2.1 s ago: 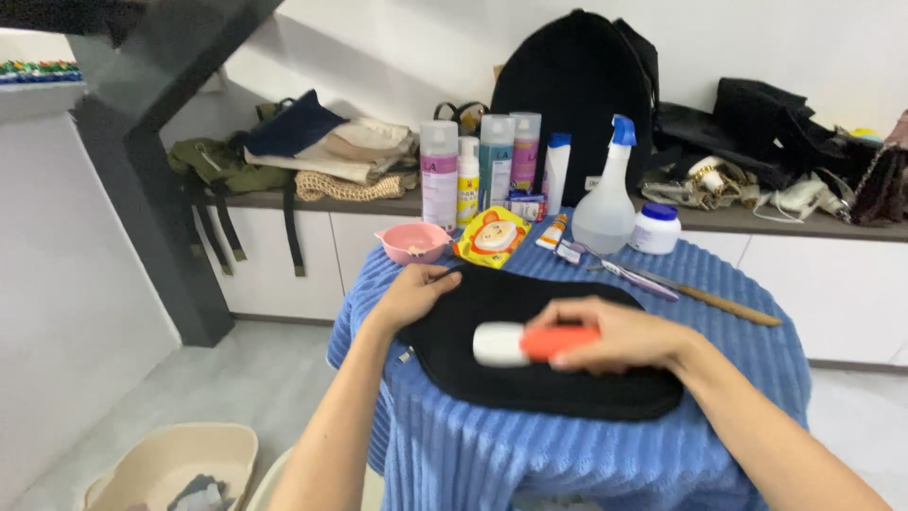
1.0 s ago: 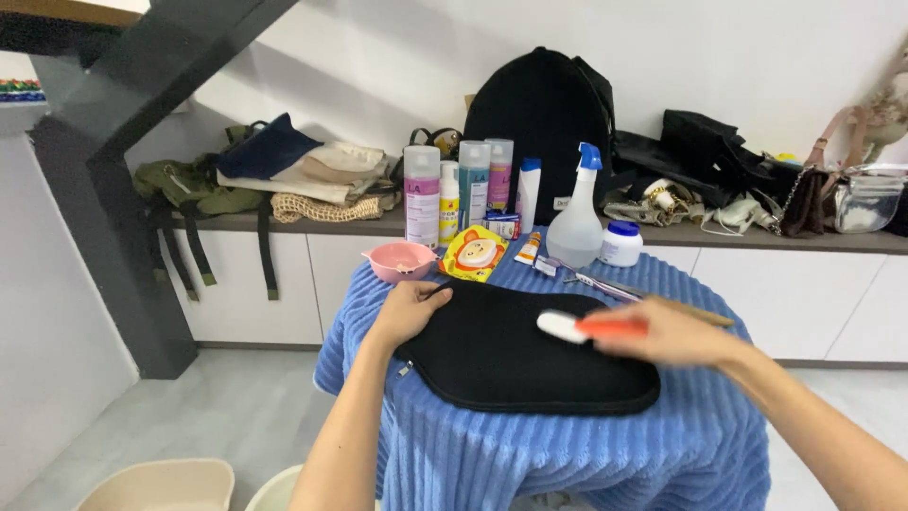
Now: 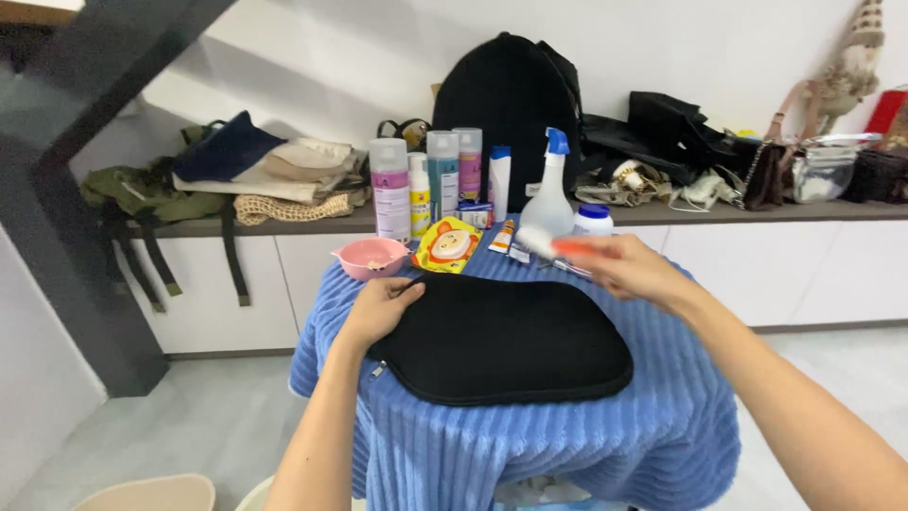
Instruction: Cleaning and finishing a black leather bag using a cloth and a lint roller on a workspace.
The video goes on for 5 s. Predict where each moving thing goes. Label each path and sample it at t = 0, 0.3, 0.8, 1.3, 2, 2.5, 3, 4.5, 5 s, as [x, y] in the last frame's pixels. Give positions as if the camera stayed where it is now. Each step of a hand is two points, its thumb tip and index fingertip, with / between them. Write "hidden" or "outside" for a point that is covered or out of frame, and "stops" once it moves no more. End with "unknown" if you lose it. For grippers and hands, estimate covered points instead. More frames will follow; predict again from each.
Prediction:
black zippered pouch: [497, 341] [498, 339] [497, 343] [498, 341] [495, 341] [496, 344] [496, 343] [484, 325] [488, 323]
orange and white brush: [566, 247] [547, 265] [560, 301] [586, 260] [603, 254] [618, 354] [653, 287] [618, 348] [632, 335]
left hand: [425, 289]/[427, 291] [424, 288]/[427, 289] [426, 288]/[429, 287] [424, 286]/[429, 286] [423, 286]/[426, 285] [424, 287]/[428, 287] [423, 286]/[431, 293] [409, 280]/[413, 282] [411, 280]/[413, 285]
right hand: [569, 256]/[555, 244] [562, 279]/[541, 264] [566, 317]/[548, 296] [588, 275]/[577, 257] [611, 274]/[598, 248] [646, 372]/[597, 347] [674, 306]/[630, 274] [633, 365]/[611, 342] [633, 355]/[616, 336]

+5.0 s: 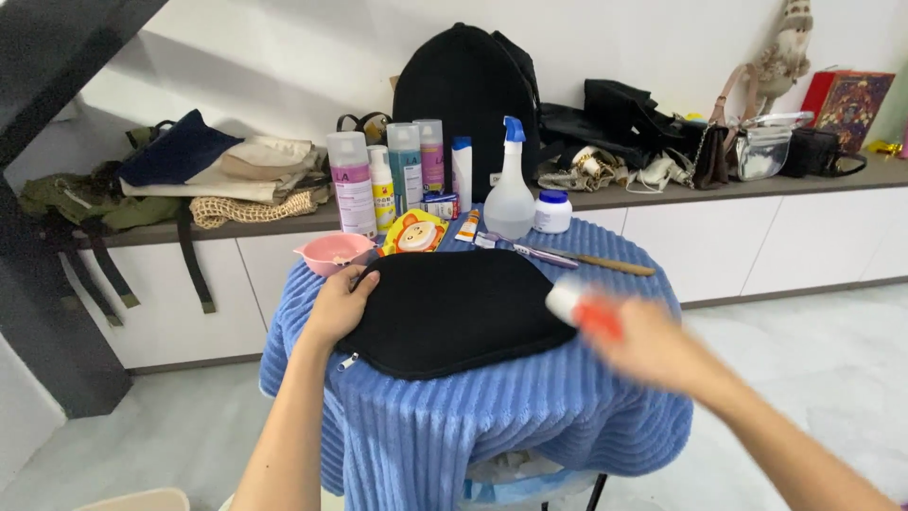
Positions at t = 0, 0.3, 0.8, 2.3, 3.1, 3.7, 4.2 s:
orange and white brush: [586, 311] [580, 276] [547, 323] [514, 315] [510, 283] [489, 358] [464, 281]
right hand: [587, 329]/[573, 313] [584, 297]/[574, 264] [553, 349]/[529, 315] [526, 340]/[501, 313] [513, 303]/[502, 276] [519, 362]/[474, 346] [483, 289]/[453, 272]

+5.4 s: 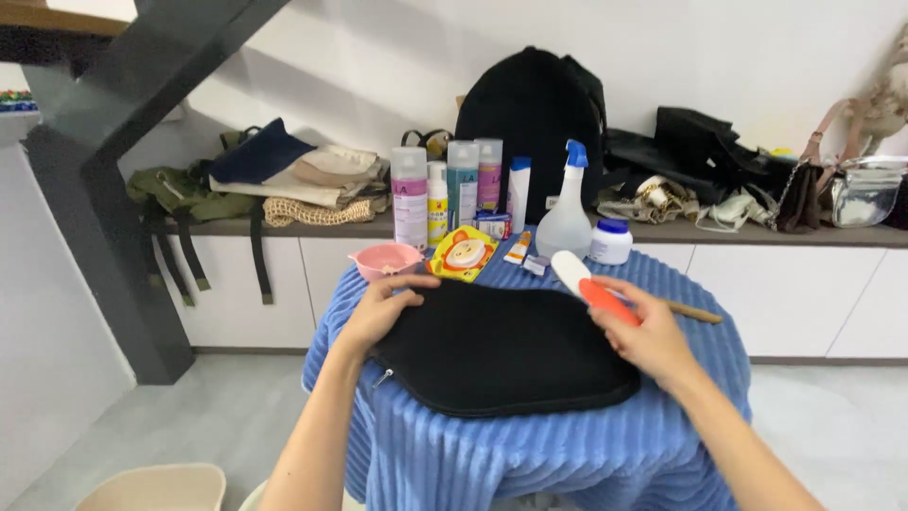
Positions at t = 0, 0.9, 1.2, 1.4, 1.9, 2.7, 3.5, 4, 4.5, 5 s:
black zippered pouch: [504, 348] [509, 313] [497, 300] [508, 296] [500, 298] [497, 283] [500, 287] [491, 274] stops
orange and white brush: [596, 291] [642, 289] [600, 279] [501, 304] [534, 293] [609, 262] [621, 290] [622, 292] [581, 271] [523, 296]
left hand: [418, 300]/[439, 277] [490, 376]/[498, 321] [460, 312]/[459, 327] [456, 305]/[451, 324] [444, 301]/[444, 294] [438, 291]/[438, 292] [435, 311]/[440, 287] [426, 302]/[427, 284] [427, 300]/[427, 288] [432, 303]/[433, 295]
right hand: [592, 313]/[593, 279] [644, 279]/[637, 258] [595, 298]/[595, 267] [500, 334]/[492, 297] [533, 317]/[526, 288] [597, 282]/[609, 257] [614, 295]/[624, 312] [617, 295]/[626, 317] [577, 297]/[591, 288] [542, 329]/[551, 310]

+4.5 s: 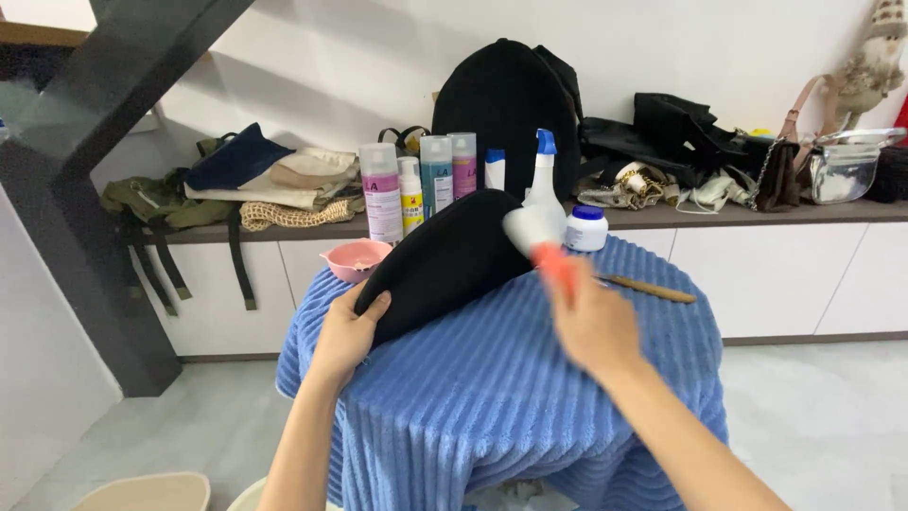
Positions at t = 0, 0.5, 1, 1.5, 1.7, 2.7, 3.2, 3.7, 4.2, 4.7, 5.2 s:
black zippered pouch: [447, 264] [452, 265] [487, 297] [512, 303] [493, 308] [523, 291] [520, 307] [442, 229] [447, 302] [464, 301] [462, 302]
orange and white brush: [546, 254] [490, 283] [609, 232] [633, 230] [580, 247] [449, 322] [648, 287] [643, 298] [640, 301] [660, 270] [635, 255]
left hand: [392, 290]/[393, 279] [396, 293]/[399, 285] [430, 314]/[414, 303] [454, 342]/[457, 326] [447, 322]/[444, 325] [439, 317]/[425, 333] [442, 323]/[429, 342] [353, 259]/[361, 266] [370, 278]/[375, 284] [397, 314]/[369, 264] [378, 291]/[369, 276]
right hand: [542, 280]/[557, 271] [508, 314]/[518, 295] [580, 265]/[610, 251] [612, 254]/[637, 252] [562, 274]/[588, 236] [463, 354]/[453, 312] [643, 302]/[644, 281] [639, 307]/[630, 296] [633, 312]/[627, 305] [649, 294]/[643, 270] [629, 262]/[618, 263]

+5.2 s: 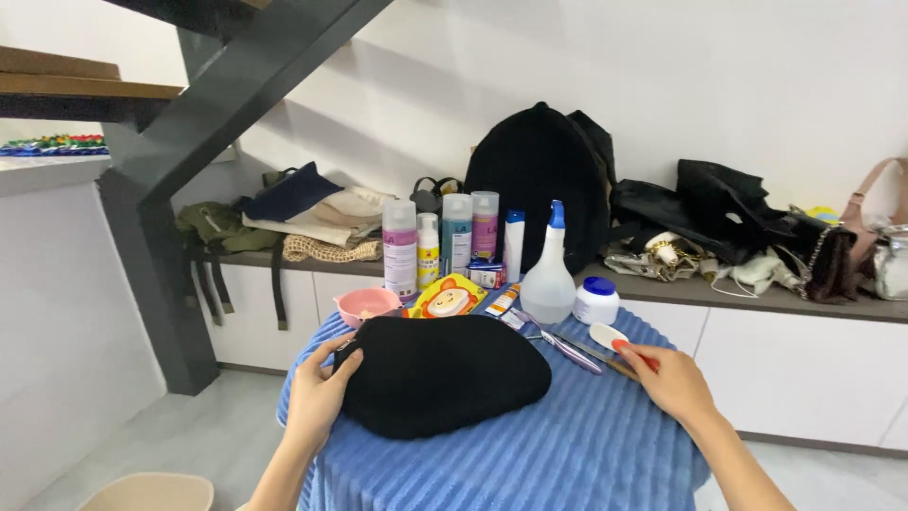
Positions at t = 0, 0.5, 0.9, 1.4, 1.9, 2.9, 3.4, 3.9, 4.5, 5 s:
black zippered pouch: [440, 372] [438, 374] [427, 401] [448, 408] [437, 390] [464, 411] [456, 431] stops
left hand: [360, 353]/[358, 335] [344, 346]/[352, 339] [367, 364]/[372, 368] [379, 393]/[369, 416] [387, 387]/[380, 403] [361, 351]/[354, 366] [379, 478]/[407, 391] [417, 390]/[432, 392] [446, 438]/[487, 428] [472, 456]/[495, 418]
right hand: [624, 351]/[617, 348] [619, 356]/[624, 344] [437, 380]/[447, 364] [388, 461]/[412, 471] [513, 472]/[516, 442] [509, 482]/[464, 438] [465, 497]/[462, 458] outside/[491, 459] outside/[492, 456] [510, 504]/[496, 463]

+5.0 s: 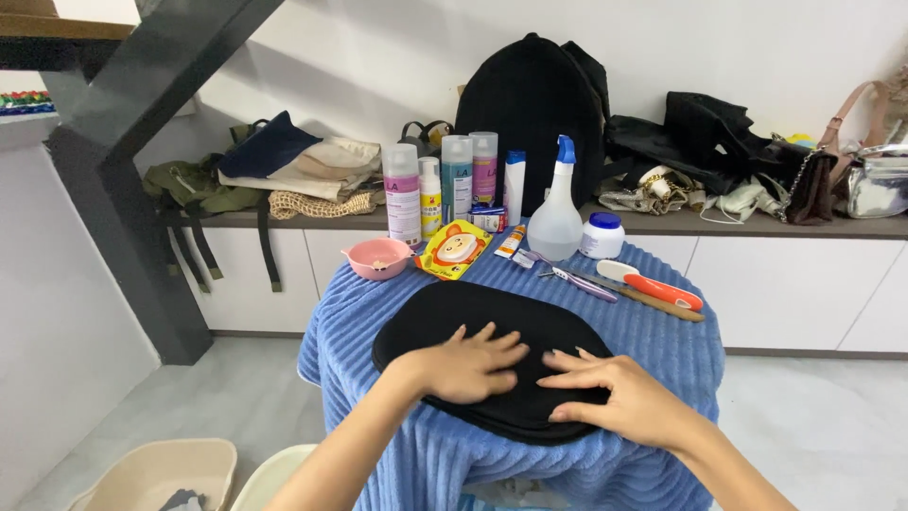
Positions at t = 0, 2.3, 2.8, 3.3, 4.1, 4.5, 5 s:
black zippered pouch: [494, 358] hidden hidden [552, 333] [517, 331] [509, 330] [507, 326]
small white cloth: hidden outside outside [219, 357] [547, 384] [550, 366] [587, 383]
left hand: [516, 380]/[528, 346] outside outside [198, 353]/[205, 339] [595, 420]/[568, 382] [603, 397]/[567, 370] [637, 407]/[611, 388]

